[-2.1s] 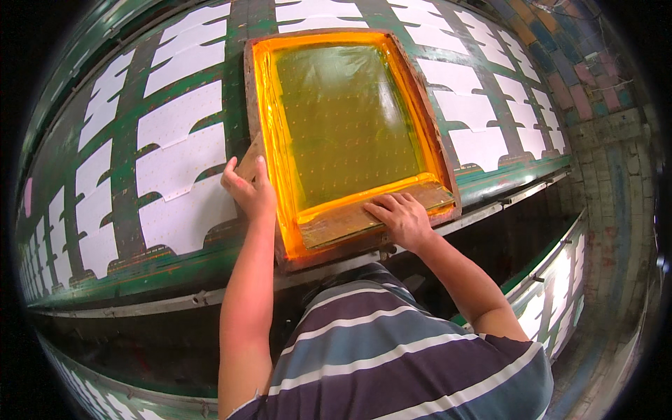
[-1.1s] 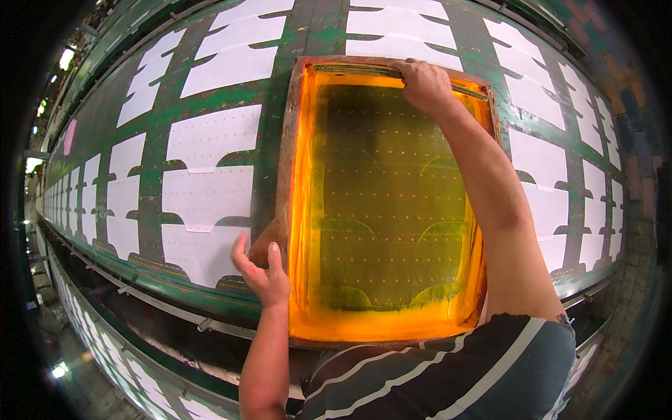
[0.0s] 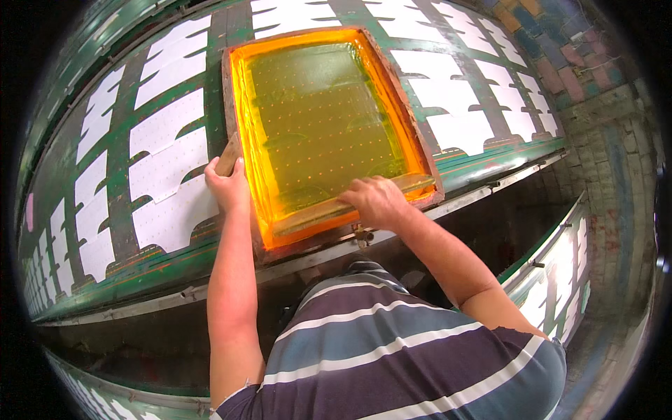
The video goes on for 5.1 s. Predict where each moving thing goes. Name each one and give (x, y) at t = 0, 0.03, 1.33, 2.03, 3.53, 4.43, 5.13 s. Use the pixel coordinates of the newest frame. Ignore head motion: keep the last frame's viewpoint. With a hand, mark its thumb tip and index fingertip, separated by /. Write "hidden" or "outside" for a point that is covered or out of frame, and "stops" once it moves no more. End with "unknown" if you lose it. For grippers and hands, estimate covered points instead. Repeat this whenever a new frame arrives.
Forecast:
wooden screen-printing frame with yellow mesh: (323, 128) (324, 128) (324, 119) (397, 96) (450, 104) (450, 104) (438, 98)
wooden squeegee: (355, 205) (356, 207) (353, 218) (424, 184) (485, 162) (463, 115) (415, 35)
left hand: (239, 159)/(216, 159) (239, 158)/(216, 158) (227, 170)/(211, 175) (293, 127)/(274, 131) (393, 113)/(378, 120) (400, 117)/(381, 117) (396, 128)/(378, 129)
right hand: (356, 205)/(344, 197) (358, 212)/(346, 203) (419, 158)/(418, 134) (471, 135)/(468, 119) (489, 168)/(480, 157) (467, 119)/(458, 110) (420, 38)/(409, 30)

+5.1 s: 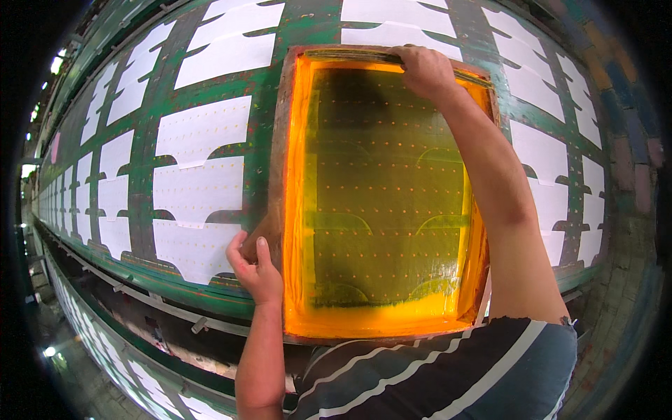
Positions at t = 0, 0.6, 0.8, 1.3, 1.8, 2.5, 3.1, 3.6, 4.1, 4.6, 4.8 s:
wooden screen-printing frame with yellow mesh: (386, 189) (389, 200) (389, 209) (392, 213) (381, 186) (397, 202) (439, 205) (520, 212) (542, 214) (525, 207) (535, 211)
wooden squeegee: (401, 61) (401, 148) (400, 221) (388, 322) (394, 338) (380, 321) (414, 322) (500, 306) (520, 301) (533, 306) (534, 300)
left hand: (261, 239)/(243, 232) (260, 228)/(246, 221) (262, 222)/(248, 214) (275, 211)/(251, 201) (264, 206)/(240, 200) (266, 218)/(247, 215) (279, 211)/(261, 206) (424, 222)/(403, 218) (465, 227)/(449, 222) (462, 219)/(445, 222) (471, 221)/(453, 220)
right hand: (408, 67)/(393, 51) (408, 155)/(400, 144) (408, 227)/(401, 216) (383, 329)/(380, 316) (421, 339)/(426, 323) (476, 275)/(488, 251) (512, 272)/(517, 253) (555, 262)/(561, 245) (564, 262)/(570, 245) (533, 321)/(537, 306) (538, 309)/(536, 298)

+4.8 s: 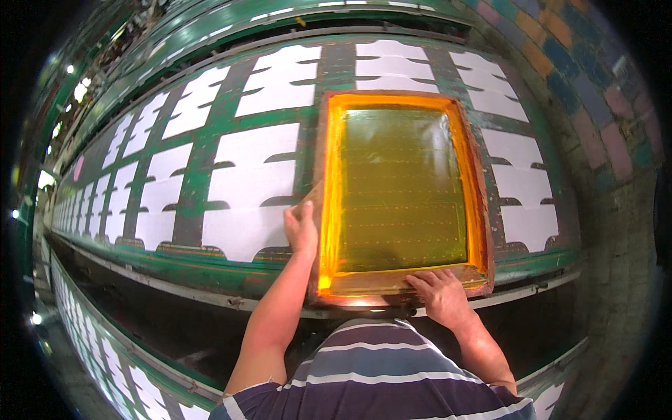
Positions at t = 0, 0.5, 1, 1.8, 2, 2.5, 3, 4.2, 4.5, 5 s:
wooden screen-printing frame with yellow mesh: (401, 191) (396, 201) (395, 199) (395, 184) (394, 186) (398, 196) (401, 202) (405, 192) (408, 194) (447, 184)
wooden squeegee: (407, 281) (412, 292) (408, 228) (398, 102) (400, 103) (408, 184) (410, 277) (399, 292) (404, 292) (445, 281)
left hand: (307, 202)/(302, 207) (320, 203)/(302, 197) (316, 206)/(299, 201) (306, 218)/(291, 215) (307, 216)/(292, 212) (312, 207)/(296, 204) (318, 203)/(298, 196) (301, 207)/(281, 205) (302, 210)/(288, 208) (335, 195)/(321, 192)
right hand: (423, 295)/(409, 277) (415, 298)/(405, 284) (408, 233)/(397, 220) (402, 105)/(390, 96) (403, 105)/(395, 99) (412, 186)/(405, 182) (406, 286)/(399, 273) (476, 251)/(485, 224) (484, 247)/(486, 225) (514, 236)/(514, 218)

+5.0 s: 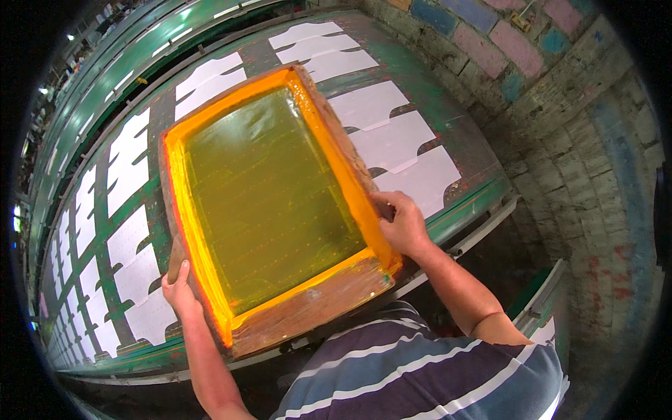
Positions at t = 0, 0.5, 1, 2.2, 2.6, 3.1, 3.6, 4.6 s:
wooden screen-printing frame with yellow mesh: (271, 202) (368, 161) (386, 151) (393, 163) (389, 162) (384, 155) (381, 155) (391, 164)
wooden squeegee: (313, 304) (415, 256) (432, 243) (443, 237) (407, 178) (351, 89) (344, 77) (438, 228)
left hand: (184, 262)/(177, 263) (282, 223)/(264, 227) (311, 207)/(294, 213) (322, 199)/(293, 203) (320, 205)/(294, 207) (316, 217)/(290, 220) (315, 219)/(291, 222) (315, 199)/(289, 201)
right hand: (384, 217)/(374, 196) (462, 180)/(456, 161) (475, 173)/(469, 155) (454, 238)/(437, 229) (420, 182)/(402, 171) (359, 90)/(344, 85) (353, 77)/(341, 74) (445, 231)/(432, 224)

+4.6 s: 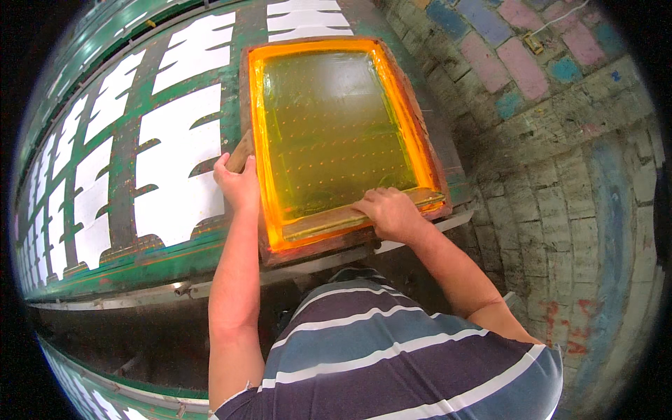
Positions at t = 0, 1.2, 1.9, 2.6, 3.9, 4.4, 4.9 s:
wooden screen-printing frame with yellow mesh: (336, 139) (334, 127) (389, 110) (477, 113) (382, 15) outside outside
wooden squeegee: (364, 214) (356, 229) (408, 211) (495, 190) (441, 59) (415, 23) outside
left hand: (250, 156)/(226, 154) (243, 165)/(223, 175) (258, 150)/(253, 153) (391, 149)/(384, 147) (346, 87)/(333, 88) (371, 60)/(356, 64) (343, 23)/(340, 28)
right hand: (372, 219)/(359, 207) (426, 175)/(425, 156) (481, 151)/(474, 137) (524, 138)/(514, 131) (432, 9)/(421, 8) outside outside

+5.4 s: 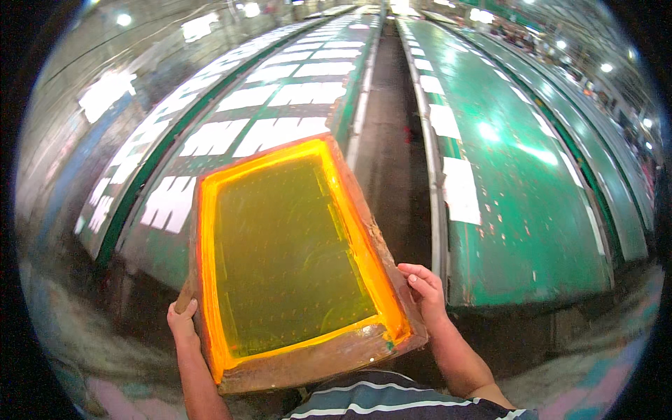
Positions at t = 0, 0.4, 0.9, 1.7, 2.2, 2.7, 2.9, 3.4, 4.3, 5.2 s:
wooden screen-printing frame with yellow mesh: (289, 260) (215, 309) (200, 293) (246, 218) (251, 228) (251, 221) (252, 220) (251, 222) (248, 227) (257, 224)
wooden squeegee: (307, 362) (285, 385) (276, 336) (318, 233) (325, 248) (309, 226) (310, 221) (287, 222) (197, 204) (312, 224)
left hand: (195, 302)/(186, 298) (170, 386)/(161, 389) (183, 384)/(176, 390) (236, 301)/(227, 313) (230, 301)/(233, 310) (234, 289)/(229, 302) (235, 284)/(227, 299) (237, 286)/(231, 296) (236, 301)/(242, 307) (237, 287)/(232, 301)
right hand: (409, 278)/(399, 269) (309, 273)/(298, 268) (262, 236)/(249, 223) (302, 170)/(293, 166) (312, 187)/(296, 177) (323, 221)/(307, 229) (321, 215)/(306, 224) (294, 218)/(279, 224) (200, 199)/(192, 205) (317, 225)/(307, 227)

